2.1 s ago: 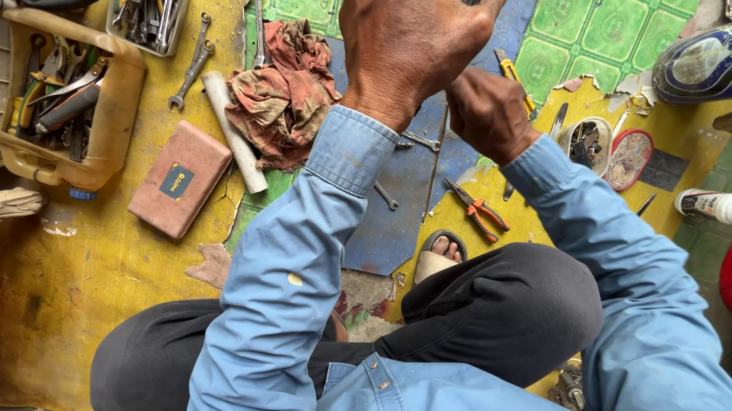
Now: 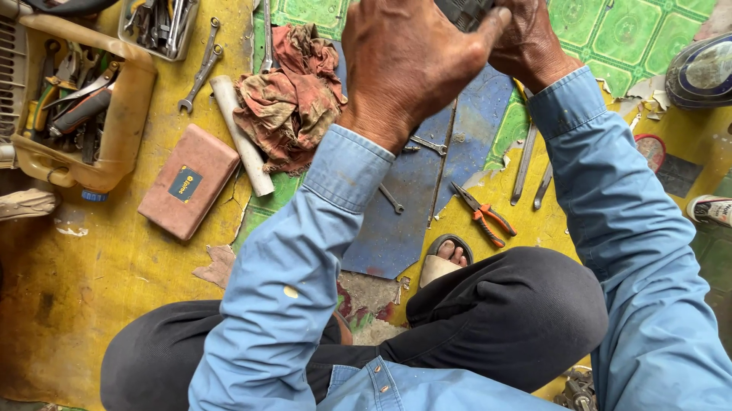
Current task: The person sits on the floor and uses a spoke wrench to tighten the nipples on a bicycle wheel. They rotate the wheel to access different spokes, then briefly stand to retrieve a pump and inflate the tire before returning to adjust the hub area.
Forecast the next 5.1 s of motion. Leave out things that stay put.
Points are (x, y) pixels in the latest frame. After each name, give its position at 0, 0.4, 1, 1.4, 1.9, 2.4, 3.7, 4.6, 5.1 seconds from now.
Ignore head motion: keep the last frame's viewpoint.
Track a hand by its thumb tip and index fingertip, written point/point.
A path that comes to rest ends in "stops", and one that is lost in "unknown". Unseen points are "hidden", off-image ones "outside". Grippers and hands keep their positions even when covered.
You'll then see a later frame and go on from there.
bicycle wheel with black tire: (460, 14) (465, 22) (476, 29) (453, 17) (454, 65) (451, 65) (468, 9) (457, 64) (416, 66)
left hand: (502, 19)/outside (504, 30)/outside (519, 30)/outside (498, 22)/outside outside/(441, 18) outside/(441, 27) (501, 2)/(465, 14) outside/(434, 24) outside/(409, 4)
right hand: (463, 23)/outside (479, 21)/(476, 10) (459, 50)/(471, 41) (455, 61)/(464, 69) (454, 72)/(453, 81) (456, 90)/(450, 91) (434, 92)/(433, 105) (446, 107)/(458, 113) (441, 90)/(443, 93)

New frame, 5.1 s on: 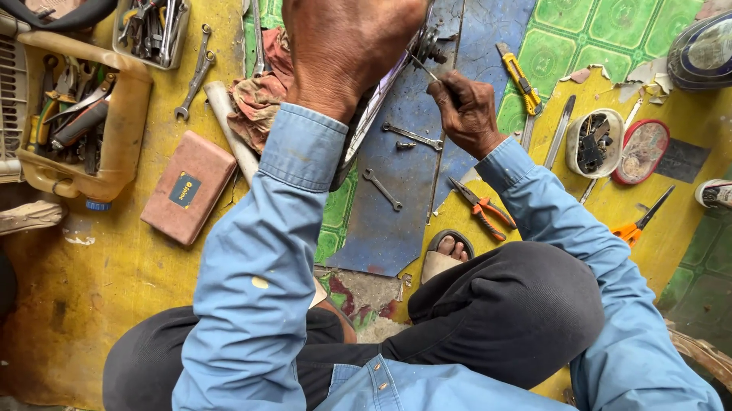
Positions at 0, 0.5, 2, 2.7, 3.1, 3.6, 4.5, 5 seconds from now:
bicycle wheel with black tire: (400, 63) (417, 55) (418, 10) (427, 34) (422, 33) (416, 28) (405, 32) (370, 64)
thin metal spoke: (426, 69) (448, 42) (473, 46) (482, 32) (479, 36) (475, 36) (463, 27) (466, 110)
left hand: outside/(390, 1) outside (457, 13)/outside (468, 55)/outside (461, 51)/outside (459, 44)/outside (444, 49)/outside (373, 10)/outside
right hand: (432, 85)/(435, 88) (453, 58)/(444, 75) (479, 45)/(488, 45) (470, 45)/(479, 29) (474, 42)/(477, 39) (472, 41)/(481, 40) (474, 47)/(466, 56) (453, 87)/(466, 75)

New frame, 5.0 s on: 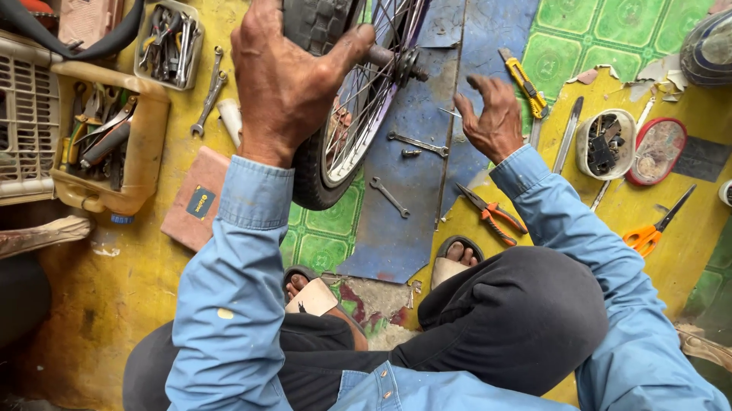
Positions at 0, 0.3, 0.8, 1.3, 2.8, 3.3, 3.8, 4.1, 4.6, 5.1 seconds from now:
bicycle wheel with black tire: (364, 78) (376, 76) (366, 79) (373, 76) (391, 45) (391, 48) (379, 54) (377, 57) stops
left hand: (364, 27)/(328, 8) (378, 32)/(336, 1) (386, 29)/outside (392, 35)/outside (433, 56)/outside (425, 65)/outside (412, 81)/(360, 33) (414, 81)/(359, 26) (413, 81)/(359, 27) (408, 72)/(356, 18)
right hand: (457, 94)/(469, 81) (423, 74)/(437, 61) (442, 61)/(440, 66) (438, 57)/(436, 50) unknown

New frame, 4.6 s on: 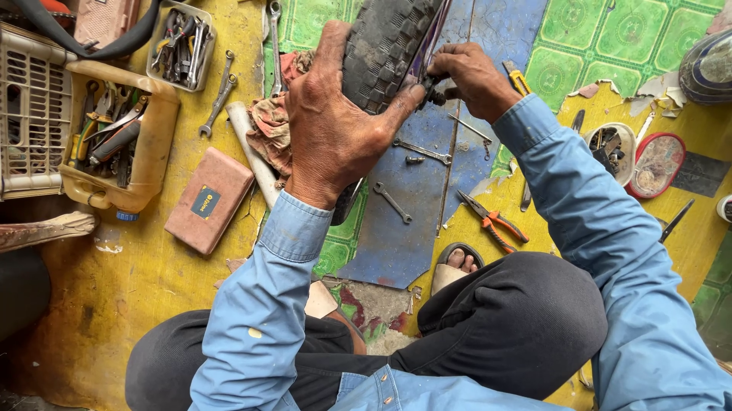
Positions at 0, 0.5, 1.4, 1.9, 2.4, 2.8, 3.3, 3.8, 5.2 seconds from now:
bicycle wheel with black tire: (387, 66) (384, 64) (389, 58) (395, 58) (391, 54) (388, 54) (391, 51) (390, 53) (396, 47)
left hand: (421, 89)/(371, 36) (417, 80)/(368, 28) (422, 73)/outside (430, 73)/outside (426, 67)/outside (424, 66)/outside (428, 64)/outside (426, 65)/outside (430, 56)/(378, 3)
right hand: (431, 64)/(431, 73) (429, 103)/(426, 107) (485, 23)/(484, 28) (444, 78)/(458, 75) (401, 162)/(410, 161) (473, 32)/(468, 30) (419, 163)/(403, 153) (514, 43)/(515, 47) unknown

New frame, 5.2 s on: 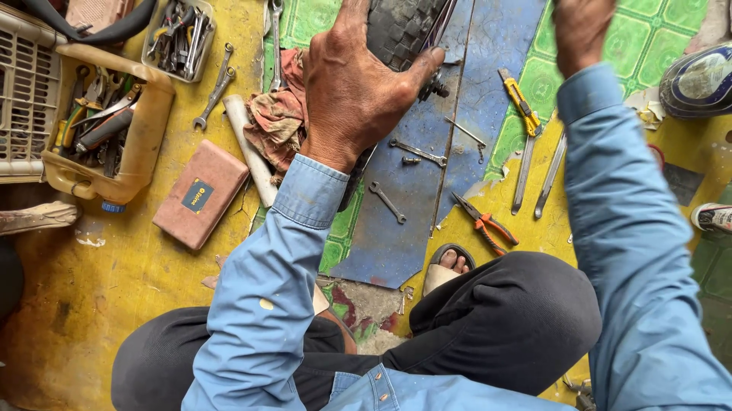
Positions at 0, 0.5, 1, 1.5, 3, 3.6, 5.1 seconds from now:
bicycle wheel with black tire: (406, 43) (399, 43) (431, 34) (468, 34) (473, 24) (451, 22) (416, 24)
left hand: (439, 54)/outside (428, 36)/(377, 8) (463, 50)/(416, 9) (496, 51)/(454, 8) (499, 40)/outside (481, 29)/outside (448, 23)/outside

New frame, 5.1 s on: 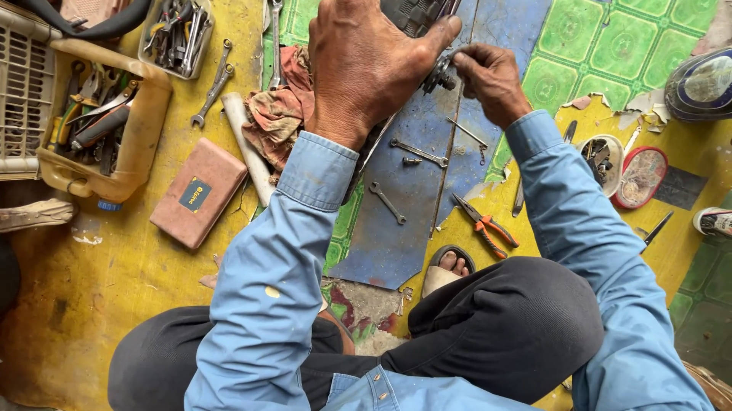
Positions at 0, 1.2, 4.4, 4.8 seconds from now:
bicycle wheel with black tire: (419, 25) (422, 21) (432, 26) (519, 33)
left hand: (452, 25)/outside (457, 24)/outside (469, 33)/outside (536, 42)/(492, 14)
right hand: (452, 62)/(446, 64) (463, 67)/(453, 43) (525, 57)/(524, 45) (478, 138)/(475, 130)

